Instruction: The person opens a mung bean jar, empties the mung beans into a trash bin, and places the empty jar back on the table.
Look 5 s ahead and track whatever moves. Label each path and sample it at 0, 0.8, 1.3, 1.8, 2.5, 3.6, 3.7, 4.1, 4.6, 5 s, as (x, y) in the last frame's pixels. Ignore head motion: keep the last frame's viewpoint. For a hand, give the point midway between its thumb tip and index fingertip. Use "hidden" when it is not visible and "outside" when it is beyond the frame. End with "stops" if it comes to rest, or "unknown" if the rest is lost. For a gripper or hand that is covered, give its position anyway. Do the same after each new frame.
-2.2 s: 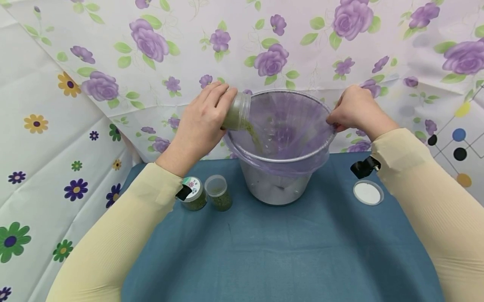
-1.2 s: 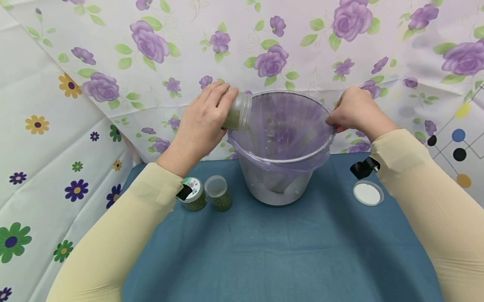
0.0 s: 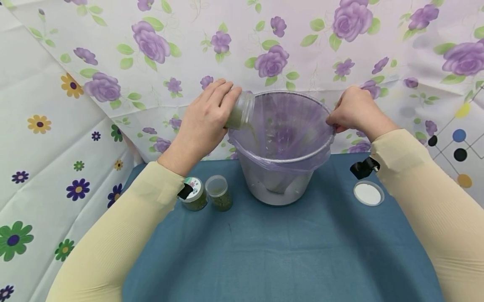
wide clear plastic jar: (237, 109) (239, 109) (241, 109) (243, 109) (244, 109) (246, 111) (247, 111) (249, 110) stops
left hand: (230, 104) (232, 104) (233, 102) (235, 100) (237, 98) (238, 99) (239, 99) (241, 100) stops

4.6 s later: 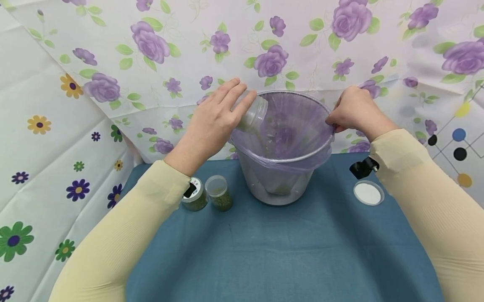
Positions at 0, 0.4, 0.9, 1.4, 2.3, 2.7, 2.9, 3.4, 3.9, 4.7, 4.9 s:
wide clear plastic jar: (250, 112) (251, 111) (252, 110) (254, 112) (257, 113) (259, 113) (257, 113) (256, 113) (256, 112) (221, 112) (210, 118)
left hand: (241, 101) (242, 101) (243, 101) (246, 102) (248, 102) (248, 102) (248, 103) (248, 103) (244, 101) (215, 114) (208, 122)

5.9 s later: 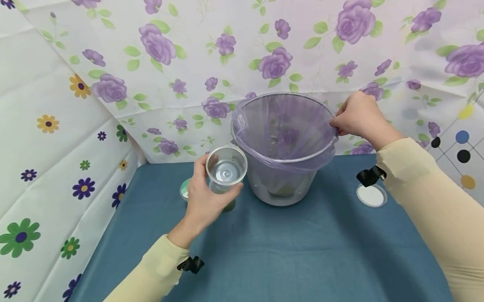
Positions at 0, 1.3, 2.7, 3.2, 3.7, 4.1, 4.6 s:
wide clear plastic jar: (226, 170) (295, 212) (310, 213) (316, 209) stops
left hand: (226, 169) (293, 212) (306, 212) (312, 209) (313, 211) (294, 207) (266, 208)
right hand: (328, 126) (328, 125) (343, 158) (348, 187) (348, 196) (348, 194) (341, 200)

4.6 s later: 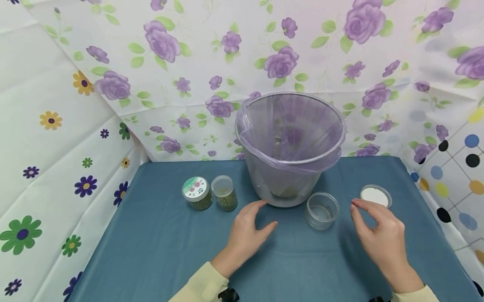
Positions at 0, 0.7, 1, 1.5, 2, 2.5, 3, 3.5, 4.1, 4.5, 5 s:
narrow mung bean jar with clear lid: (225, 194) (225, 194) (224, 193) (225, 192) (231, 196) (253, 203) (272, 215) (277, 219) stops
left hand: (269, 210) (221, 190) (221, 189) (224, 188) (232, 194) (252, 202) (268, 211) (273, 216) (273, 219) stops
right hand: (346, 203) (316, 210) (302, 217) (292, 223) (290, 223) (297, 208) (281, 204) (274, 212) (279, 208) (279, 212) (281, 215)

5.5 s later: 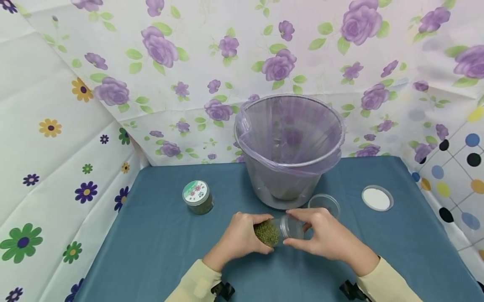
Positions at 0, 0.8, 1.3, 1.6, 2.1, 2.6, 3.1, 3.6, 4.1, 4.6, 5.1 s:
left hand: (272, 231) (269, 221) (270, 223) (271, 224) (271, 229) (269, 222) stops
right hand: (280, 226) (282, 216) (284, 220) (284, 222) (281, 228) (281, 212) (281, 217) (279, 221) (281, 214) (279, 221) (278, 211)

